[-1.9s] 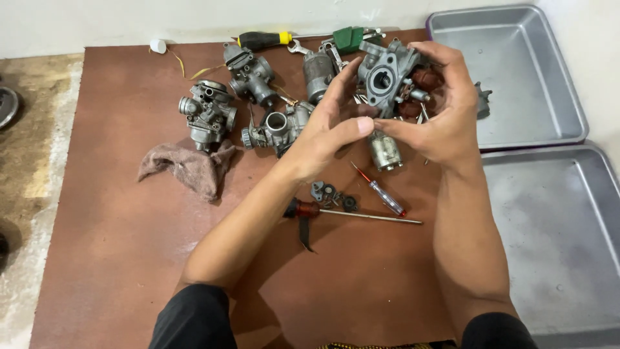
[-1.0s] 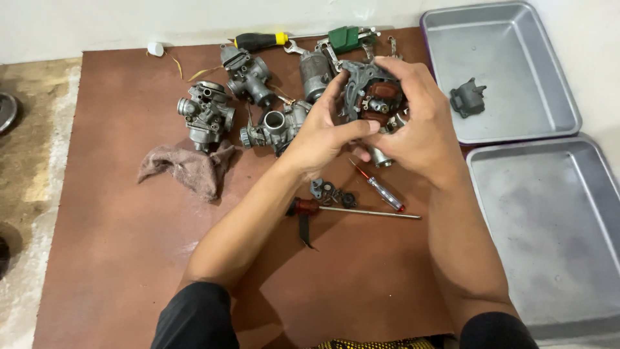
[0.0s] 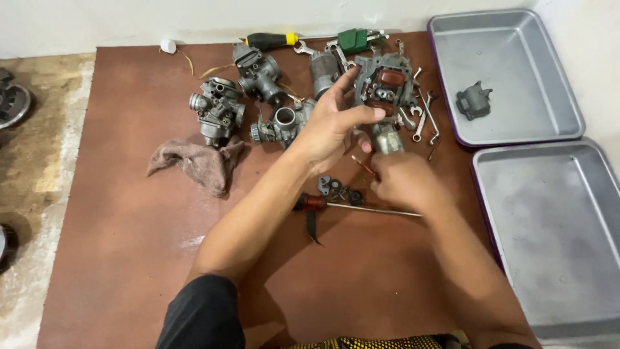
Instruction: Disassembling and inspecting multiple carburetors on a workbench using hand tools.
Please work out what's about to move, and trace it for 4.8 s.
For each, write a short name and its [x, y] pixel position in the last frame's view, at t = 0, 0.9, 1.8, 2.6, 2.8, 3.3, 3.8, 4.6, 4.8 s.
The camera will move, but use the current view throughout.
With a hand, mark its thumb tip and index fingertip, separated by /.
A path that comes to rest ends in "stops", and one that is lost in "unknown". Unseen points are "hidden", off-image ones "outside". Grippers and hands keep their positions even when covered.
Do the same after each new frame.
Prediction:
grey carburetor body with red-brown floats: [385, 87] [397, 104] [405, 118] [403, 120] [401, 121] [400, 121] [401, 121] [398, 125] [400, 127]
small clear-handled screwdriver with red shaft: [372, 174] [522, 46] [461, 57] [452, 58] [448, 58] [450, 57] [449, 56] [438, 59] [442, 55]
left hand: [379, 115]/[360, 71] [388, 135]/[377, 85] [393, 146]/[388, 101] [395, 147]/[390, 102] [394, 149]/[398, 108] [394, 148]/[388, 106] [394, 149]/[392, 105] [397, 148]/[402, 117] [396, 140]/[402, 116]
right hand: [377, 185]/[383, 172] [528, 51]/[509, 40] [434, 70]/[443, 58] [421, 74]/[434, 65] [415, 76]/[425, 69] [418, 73]/[426, 66] [418, 74]/[426, 66] [410, 78]/[415, 73] [412, 72]/[418, 67]

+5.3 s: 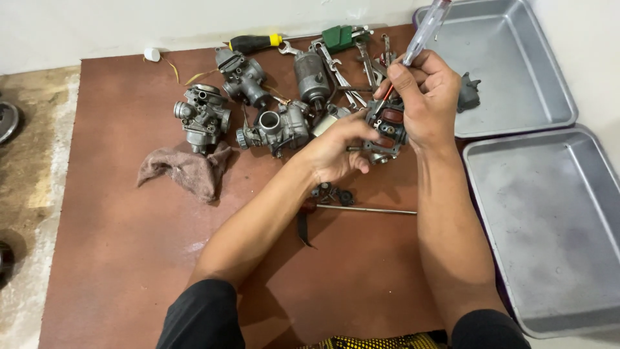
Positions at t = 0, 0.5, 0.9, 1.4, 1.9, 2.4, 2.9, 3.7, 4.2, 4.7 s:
grey carburetor body with red-brown floats: [386, 127] [383, 130] [382, 129] [381, 129] [382, 123] [368, 105] [368, 104] [367, 107] [375, 105] [384, 111]
small clear-handled screwdriver with red shaft: [410, 57] [407, 58] [407, 60] [409, 61] [450, 52] [417, 98] [413, 91] [385, 84] [472, 59] [483, 130]
left hand: [373, 132]/[386, 114] [385, 155]/[389, 115] [384, 157]/[389, 114] [384, 155]/[384, 116] [380, 149]/[385, 120] [326, 75]/[375, 95] [319, 67]/[368, 92] [326, 77]/[370, 90] [327, 75]/[363, 87] [340, 80]/[375, 94]
right hand: [389, 70]/[394, 66] [387, 73]/[392, 67] [387, 74]/[393, 67] [390, 73]/[395, 67] [425, 67]/[425, 49] [381, 140]/[385, 89] [386, 124]/[392, 84] [382, 101]/[379, 66] [456, 67]/[439, 63] [535, 131]/[453, 110]

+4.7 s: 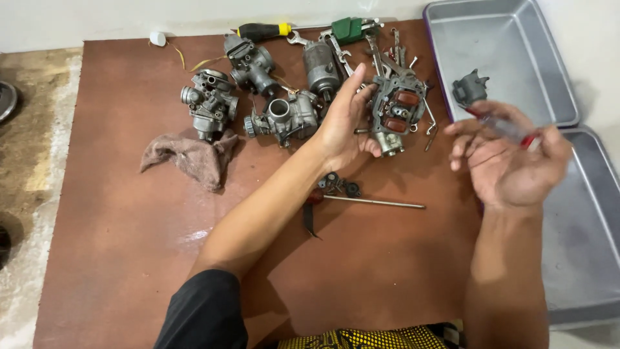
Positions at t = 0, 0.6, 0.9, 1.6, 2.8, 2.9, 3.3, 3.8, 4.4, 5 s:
grey carburetor body with red-brown floats: [397, 105] [402, 118] [395, 117] [373, 108] [360, 95] [363, 93] [368, 98] [371, 101] [368, 107] [363, 108]
small clear-handled screwdriver with red shaft: [500, 125] [431, 129] [430, 128] [431, 136] hidden hidden hidden hidden hidden hidden
left hand: [356, 71]/[387, 88] [369, 72]/[382, 97] [361, 69]/[394, 93] [357, 77]/[365, 89] [364, 89]/[337, 80] [357, 85]/[335, 79] [341, 81]/[350, 82] [344, 83]/[350, 90] [341, 83]/[348, 86] [339, 82]/[346, 89]
right hand: [553, 128]/[470, 105] [385, 149]/[419, 88] [387, 152]/[405, 91] [437, 120]/[423, 109] [367, 122]/[367, 135] [363, 118]/[368, 128] [371, 114]/[382, 121] [372, 123]/[383, 128] [370, 130]/[376, 133] [368, 130]/[378, 142]

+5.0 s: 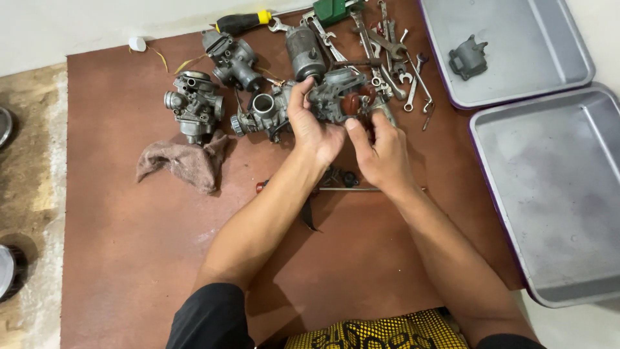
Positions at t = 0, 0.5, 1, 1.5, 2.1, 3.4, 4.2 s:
grey carburetor body with red-brown floats: [339, 97] [340, 98] [342, 101] [342, 100] [342, 102] [341, 105] [345, 113]
left hand: [310, 72]/[320, 78] [311, 74]/[318, 84] [314, 75]/[324, 81] [317, 79]/[325, 84] [318, 82]/[325, 89] [320, 80]/[325, 88] [320, 83]/[338, 83]
right hand: [346, 121]/[360, 131] [348, 120]/[358, 126] [350, 121]/[356, 133] [344, 127]/[356, 128] [342, 124]/[357, 130] [343, 130]/[359, 135] [332, 135]/[354, 147]

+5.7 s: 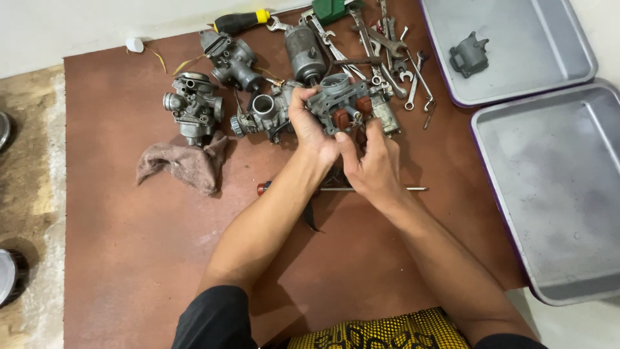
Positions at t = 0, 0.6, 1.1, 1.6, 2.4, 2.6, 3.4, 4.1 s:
grey carburetor body with red-brown floats: [341, 105] [341, 105] [347, 102] [324, 82] [340, 96] [340, 97] [349, 98] [345, 102]
small clear-handled screwdriver with red shaft: hidden hidden hidden hidden [385, 131] [417, 104] [415, 115] [412, 112]
left hand: [315, 80]/[322, 80] [314, 85]/[322, 85] [324, 81]/[328, 86] [297, 61]/[307, 71] [323, 78]/[317, 81] [327, 75]/[313, 89] [324, 80]/[322, 76] [316, 83]/[311, 87]
right hand: [335, 134]/[355, 133] [335, 134]/[355, 136] [340, 131]/[345, 142] [365, 125]/[350, 118] [394, 109]/[380, 103] [412, 110]/[404, 95] [407, 119]/[399, 111] [404, 118]/[395, 108]

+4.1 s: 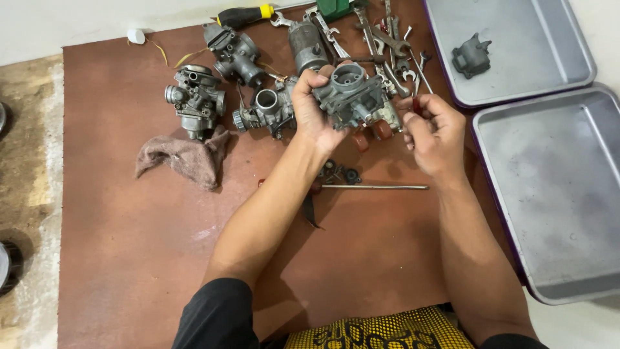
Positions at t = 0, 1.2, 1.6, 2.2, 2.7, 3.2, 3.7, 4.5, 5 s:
grey carburetor body with red-brown floats: [352, 99] [318, 84] [293, 72] [251, 59] [219, 49] [214, 52] [216, 50] [327, 85] [366, 103]
small clear-handled screwdriver with red shaft: [418, 111] [470, 110] [481, 107] [470, 112] [456, 114] [424, 122] [421, 130] [421, 116] [424, 135]
left hand: [323, 78]/[318, 83] [286, 65]/[290, 61] [256, 57]/[277, 39] [213, 50]/[233, 25] [175, 46]/[197, 25] [169, 52]/[188, 19] [173, 47]/[191, 23] [306, 62]/[315, 51] [347, 81]/[354, 76]
right hand: [410, 117]/[401, 106] [477, 97]/[471, 81] [491, 95]/[483, 75] [475, 101]/[471, 80] [461, 107]/[454, 83] [421, 130]/[429, 114] [414, 134]/[419, 119] [425, 123]/[416, 114] [426, 116]/[416, 109]

